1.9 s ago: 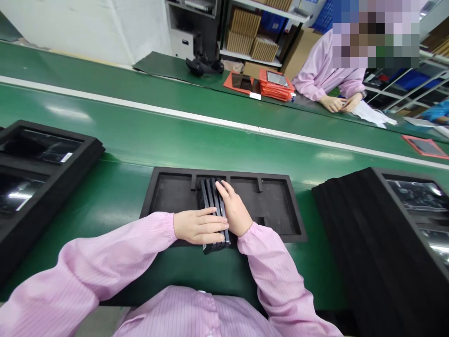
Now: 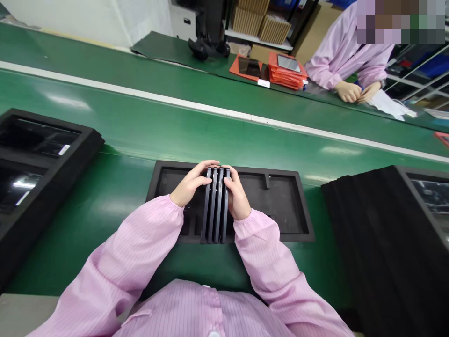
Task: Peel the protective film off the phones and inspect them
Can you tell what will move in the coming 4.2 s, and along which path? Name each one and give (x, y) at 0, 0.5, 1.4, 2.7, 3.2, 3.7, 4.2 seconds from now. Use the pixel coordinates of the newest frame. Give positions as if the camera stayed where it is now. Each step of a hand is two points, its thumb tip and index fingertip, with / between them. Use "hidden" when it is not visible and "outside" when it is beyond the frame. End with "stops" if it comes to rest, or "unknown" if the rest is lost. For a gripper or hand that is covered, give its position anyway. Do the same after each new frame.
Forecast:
left hand: (210, 180)/(218, 165) (212, 186)/(219, 169) (219, 189)/(220, 171) (207, 190)/(218, 171) (212, 200)/(221, 170) (212, 204)/(220, 170) (211, 205)/(220, 170)
right hand: (225, 178)/(223, 168) (229, 189)/(223, 168) (220, 187)/(224, 170) (225, 190)/(222, 168) (218, 197)/(224, 166) (220, 203)/(224, 166) (221, 203)/(224, 165)

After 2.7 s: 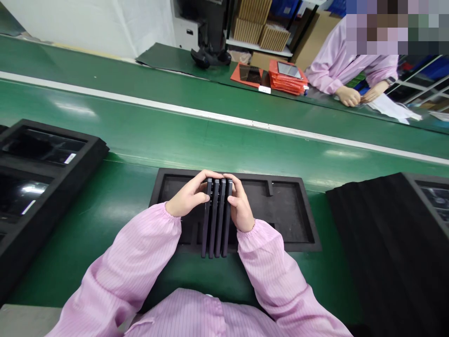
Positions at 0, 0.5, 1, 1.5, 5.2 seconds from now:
stack of black phones: (217, 217) (218, 216) (217, 218) (217, 218) (230, 231)
left hand: (209, 198)/(220, 179) (214, 209)/(223, 178) (213, 213)/(222, 178) (213, 215)/(222, 178) (236, 257)/(233, 204)
right hand: (227, 198)/(224, 176) (220, 207)/(226, 174) (222, 212)/(226, 174) (223, 212)/(225, 173) unknown

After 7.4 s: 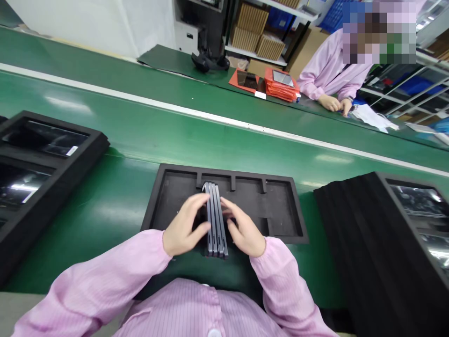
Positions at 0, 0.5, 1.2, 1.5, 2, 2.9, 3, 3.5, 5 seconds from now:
stack of black phones: (215, 219) (214, 218) (218, 204) (223, 205) stops
left hand: (209, 222)/(210, 193) (215, 182)/(218, 178) (219, 176)/(223, 171) (226, 178)/(230, 172) (222, 177)/(227, 173) (216, 169)/(225, 172) (216, 170)/(225, 172) (220, 176)/(230, 173) (219, 177)/(229, 173)
right hand: (228, 218)/(219, 195) (219, 190)/(212, 182) (221, 184)/(221, 170) (230, 178)/(228, 173) (228, 177)/(225, 171) (232, 176)/(226, 172) (232, 176)/(226, 172) (235, 176)/(229, 172) (223, 205)/(228, 170)

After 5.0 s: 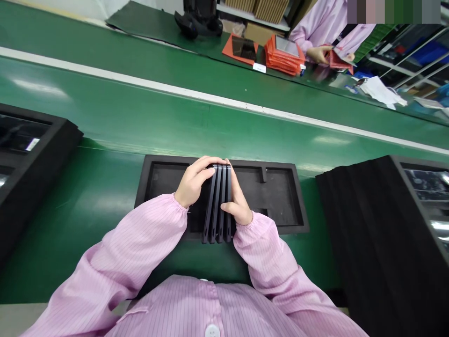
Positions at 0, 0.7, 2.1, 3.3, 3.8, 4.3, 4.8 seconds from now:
right hand: (219, 203)/(223, 160) (227, 185)/(226, 161) (227, 187)/(225, 161) (219, 191)/(225, 161) (206, 210)/(213, 164) (208, 213)/(212, 166) (207, 208)/(215, 165)

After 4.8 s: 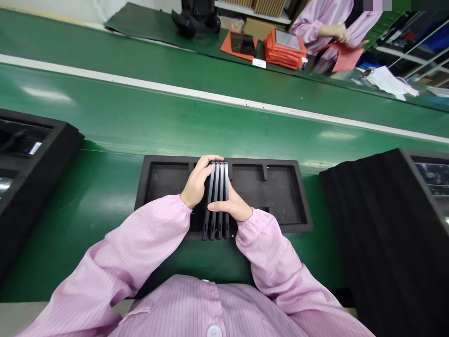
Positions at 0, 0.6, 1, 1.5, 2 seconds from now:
stack of black phones: (217, 199) (216, 201) (213, 210) (211, 228) (211, 218)
left hand: (212, 166)/(222, 160) (222, 181)/(205, 138) (222, 249)/(221, 184) (219, 262)/(217, 197) (219, 258)/(220, 192)
right hand: (206, 207)/(214, 164) (204, 211)/(217, 159) (197, 242)/(225, 174) unknown

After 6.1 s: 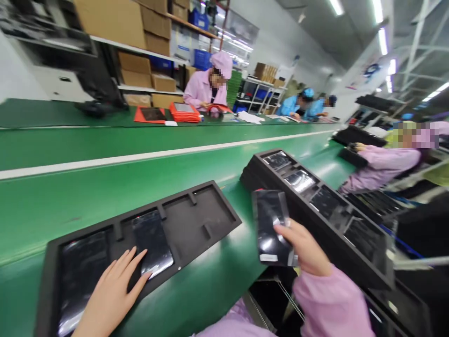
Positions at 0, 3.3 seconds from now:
left hand: (146, 279)/(143, 255) (183, 242)/(186, 227)

